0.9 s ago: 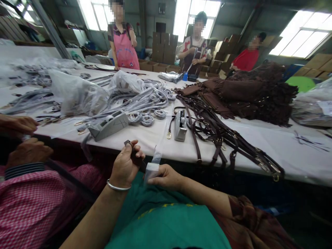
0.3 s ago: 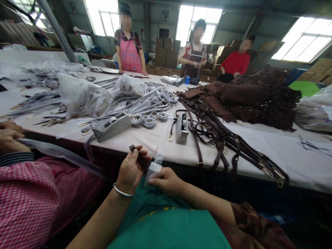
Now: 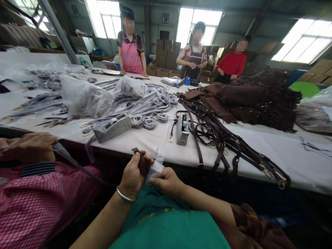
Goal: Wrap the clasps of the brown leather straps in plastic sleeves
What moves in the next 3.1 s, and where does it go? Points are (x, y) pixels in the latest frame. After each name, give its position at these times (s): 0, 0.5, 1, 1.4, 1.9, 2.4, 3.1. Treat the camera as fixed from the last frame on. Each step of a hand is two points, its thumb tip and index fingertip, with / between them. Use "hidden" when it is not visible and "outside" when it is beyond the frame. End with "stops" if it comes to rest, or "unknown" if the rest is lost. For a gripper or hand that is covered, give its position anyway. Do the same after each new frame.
brown leather strap with metal clasp: (142, 162) (138, 165) (140, 167) (129, 156) (140, 170) (139, 175) (143, 171)
translucent plastic sleeve: (155, 171) (152, 173) (153, 171) (159, 164) (157, 165) (155, 167) (154, 166)
left hand: (140, 152)/(143, 153) (135, 156)/(139, 156) (139, 158)/(143, 157) (133, 156)/(137, 158) (137, 176)/(142, 166) (137, 182)/(141, 172) (141, 175)/(145, 168)
right hand: (149, 182)/(152, 188) (145, 186)/(150, 191) (145, 181)/(147, 190) (155, 160)/(157, 167) (155, 149)/(157, 153) (152, 146)/(151, 152) (149, 151)/(149, 160)

